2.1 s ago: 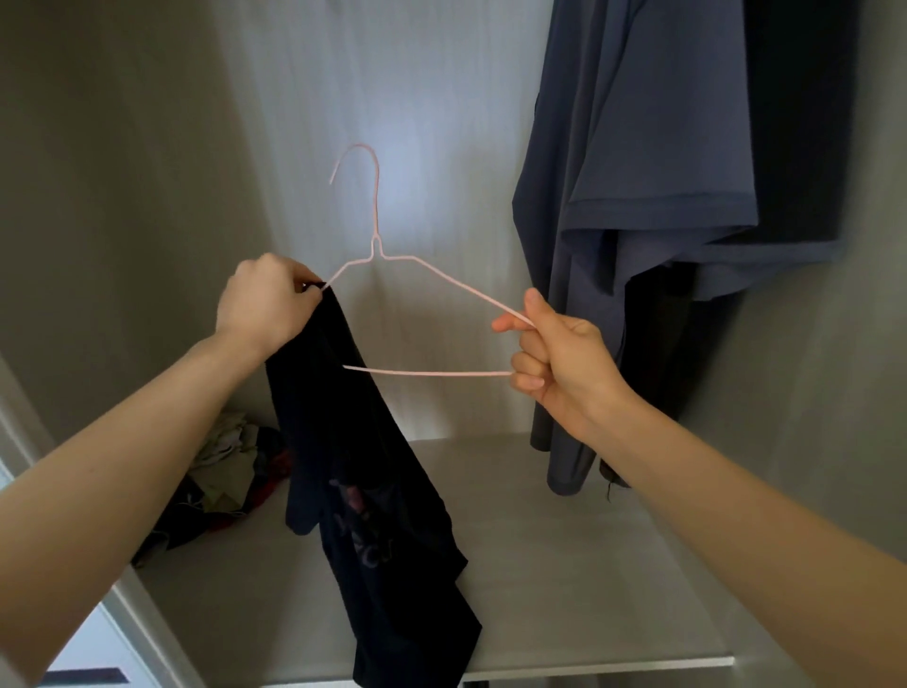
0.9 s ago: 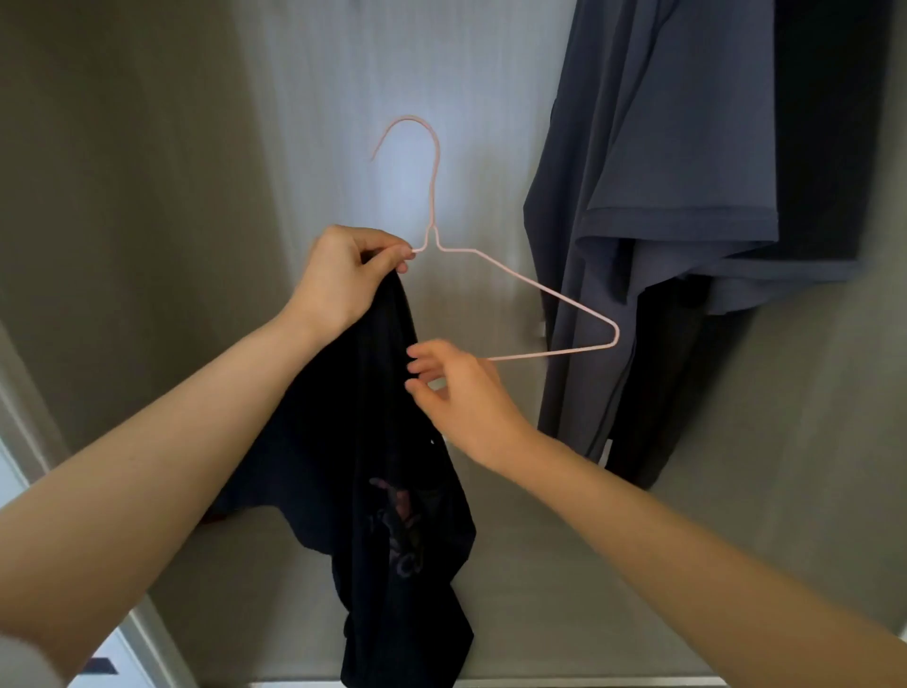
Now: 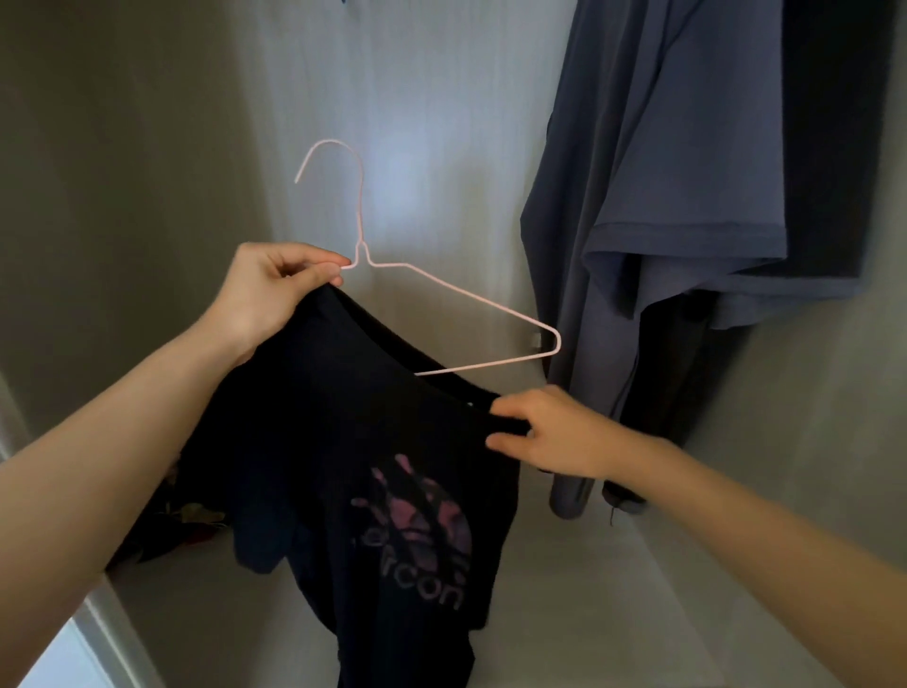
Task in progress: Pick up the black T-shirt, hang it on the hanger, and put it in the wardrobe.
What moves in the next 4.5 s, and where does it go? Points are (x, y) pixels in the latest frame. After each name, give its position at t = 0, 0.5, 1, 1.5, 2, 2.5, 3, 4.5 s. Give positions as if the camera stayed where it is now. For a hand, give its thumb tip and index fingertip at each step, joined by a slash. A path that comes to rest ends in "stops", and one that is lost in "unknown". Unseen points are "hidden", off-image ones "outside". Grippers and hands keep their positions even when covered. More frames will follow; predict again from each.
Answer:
black T-shirt with pink print: (376, 489) (390, 455) (457, 345) (430, 281) (436, 281) (468, 262) (510, 218) (570, 45)
pale pink wire hanger: (368, 291) (346, 268) (413, 37) outside outside outside outside outside
left hand: (336, 266)/(354, 260) (317, 252)/(329, 250) (344, 83)/(350, 52) outside/(325, 3) outside outside/(333, 15) outside outside
right hand: (487, 439)/(493, 441) (536, 312)/(538, 309) (615, 24)/(580, 35) outside outside/(588, 39) outside/(625, 17) outside outside

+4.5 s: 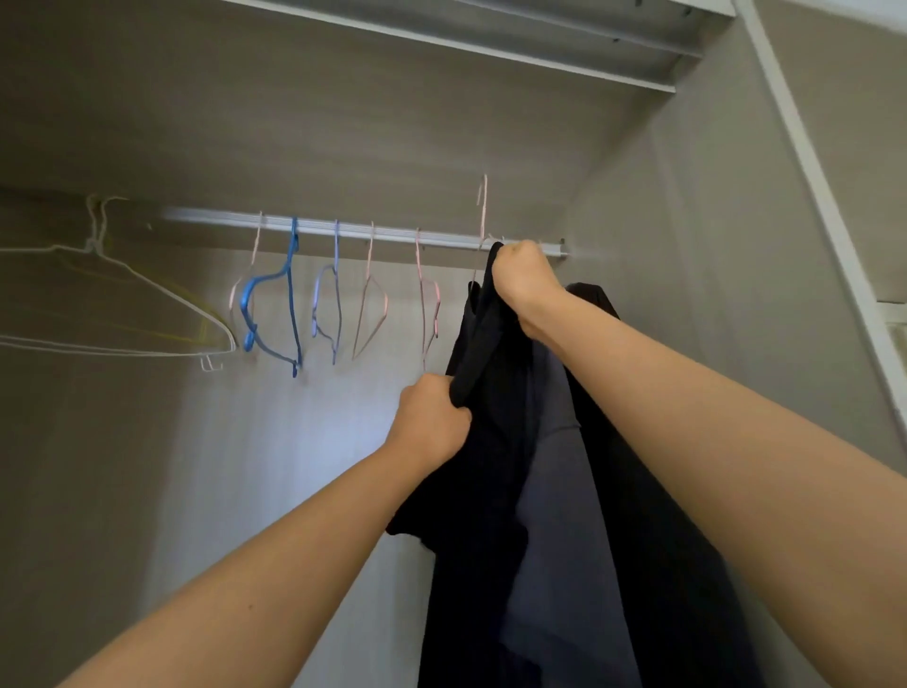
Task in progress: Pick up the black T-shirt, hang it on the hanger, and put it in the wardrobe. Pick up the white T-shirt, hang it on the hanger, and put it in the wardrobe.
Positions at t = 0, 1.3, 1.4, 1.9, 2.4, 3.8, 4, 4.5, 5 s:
black T-shirt with pink print: (475, 468) (486, 537) (490, 551) (500, 570) (500, 570) hidden hidden hidden hidden
pale pink wire hanger: (482, 255) (465, 301) (465, 301) hidden hidden hidden hidden hidden hidden
left hand: (451, 408)/(459, 414) (454, 464)/(452, 470) (451, 484)/(445, 490) outside unknown
right hand: (531, 281)/(502, 274) (476, 354)/(485, 324) (484, 379)/(494, 341) outside/(448, 672) unknown

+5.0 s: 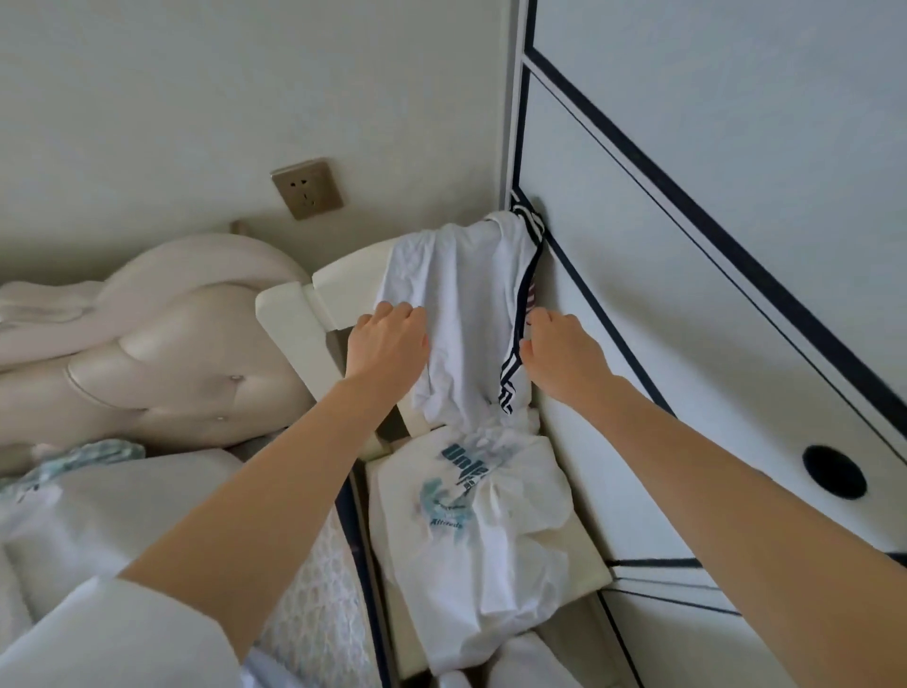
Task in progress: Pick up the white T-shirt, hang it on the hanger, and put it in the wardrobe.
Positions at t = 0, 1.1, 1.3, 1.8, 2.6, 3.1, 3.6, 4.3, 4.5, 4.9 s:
white T-shirt with red letters and black trim: (461, 312) (480, 288) (487, 259) (464, 356) (599, 667) outside outside outside hidden hidden
left hand: (420, 322)/(417, 317) (438, 219)/(444, 218) (435, 215)/(443, 209) (447, 349)/(454, 335) (632, 636)/(660, 654) outside outside unknown
right hand: (532, 332)/(538, 328) (521, 229)/(524, 232) (513, 199)/(516, 195) (482, 283)/(518, 271) outside/(859, 662) outside unknown

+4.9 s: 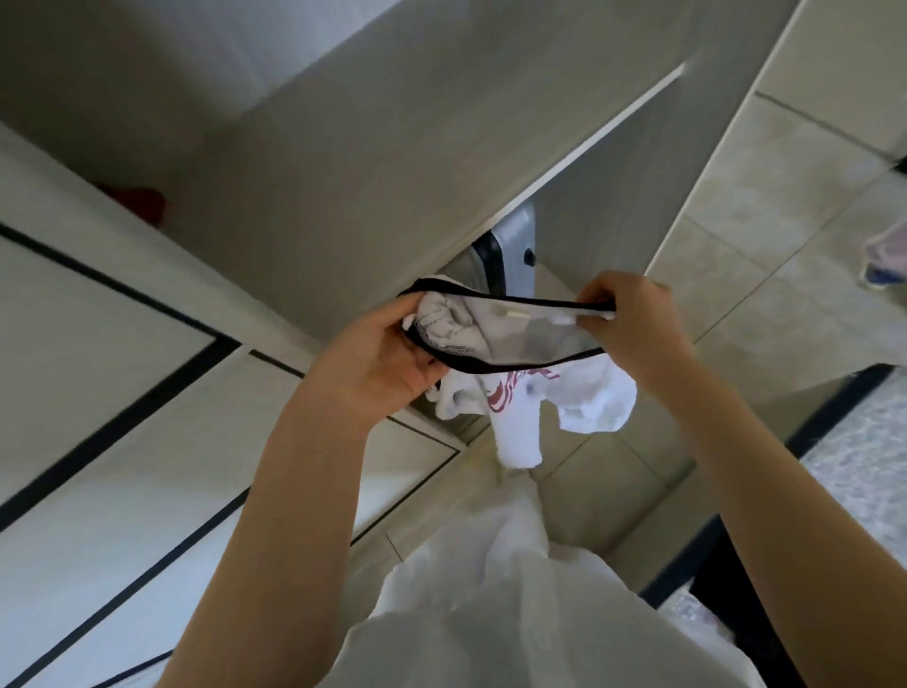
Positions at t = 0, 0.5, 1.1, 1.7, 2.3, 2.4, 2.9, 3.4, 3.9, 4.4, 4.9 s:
white T-shirt with red letters and black trim: (522, 380) (503, 235) (574, 173) (588, 72) outside outside outside hidden hidden hidden hidden
left hand: (432, 301)/(449, 294) (422, 139)/(429, 143) (423, 133)/(433, 130) outside unknown
right hand: (589, 314)/(581, 312) (595, 150)/(595, 154) (608, 58)/(598, 59) outside outside outside unknown

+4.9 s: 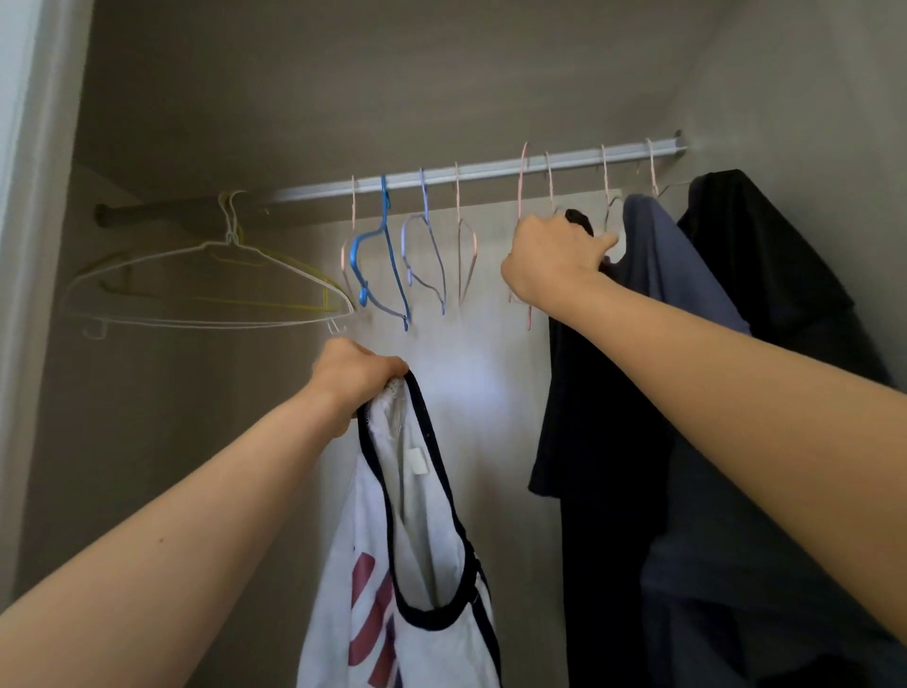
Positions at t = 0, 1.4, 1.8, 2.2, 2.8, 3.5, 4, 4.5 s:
white T-shirt with red letters and black trim: (397, 567) outside outside outside outside outside outside outside
pink wire hanger with small hooks: (522, 252) outside outside outside outside outside outside outside
left hand: (404, 368)/(386, 379) outside outside outside outside outside outside outside
right hand: (536, 263)/(532, 265) outside outside outside outside outside outside outside

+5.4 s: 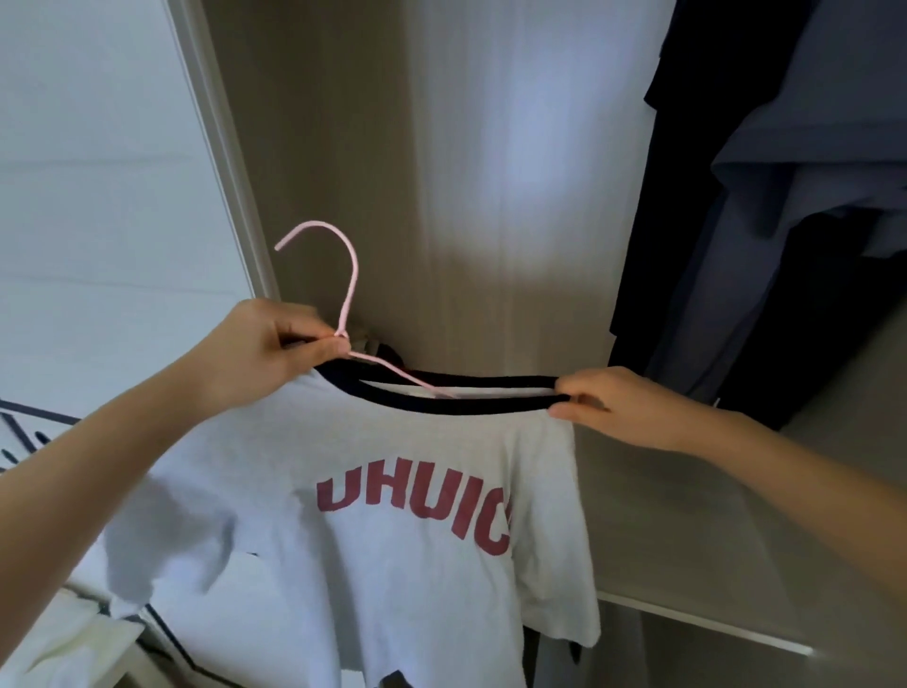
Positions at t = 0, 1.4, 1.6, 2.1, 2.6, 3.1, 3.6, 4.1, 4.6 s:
white T-shirt with red letters and black trim: (390, 518) (450, 455) (446, 441) (464, 414) (514, 334) (573, 216) (722, 115) (692, 24) (612, 3)
pink wire hanger with small hooks: (347, 362) (434, 228) (435, 219) (433, 175) (491, 60) outside outside outside outside
left hand: (344, 342)/(349, 356) (337, 249)/(350, 250) (364, 226)/(378, 229) (365, 184)/(385, 193) (414, 89)/(438, 72) outside/(434, 6) outside outside outside
right hand: (549, 409)/(579, 422) (553, 274)/(567, 302) (545, 257)/(560, 287) (606, 218)/(614, 261) (689, 95)/(686, 158) outside outside outside outside

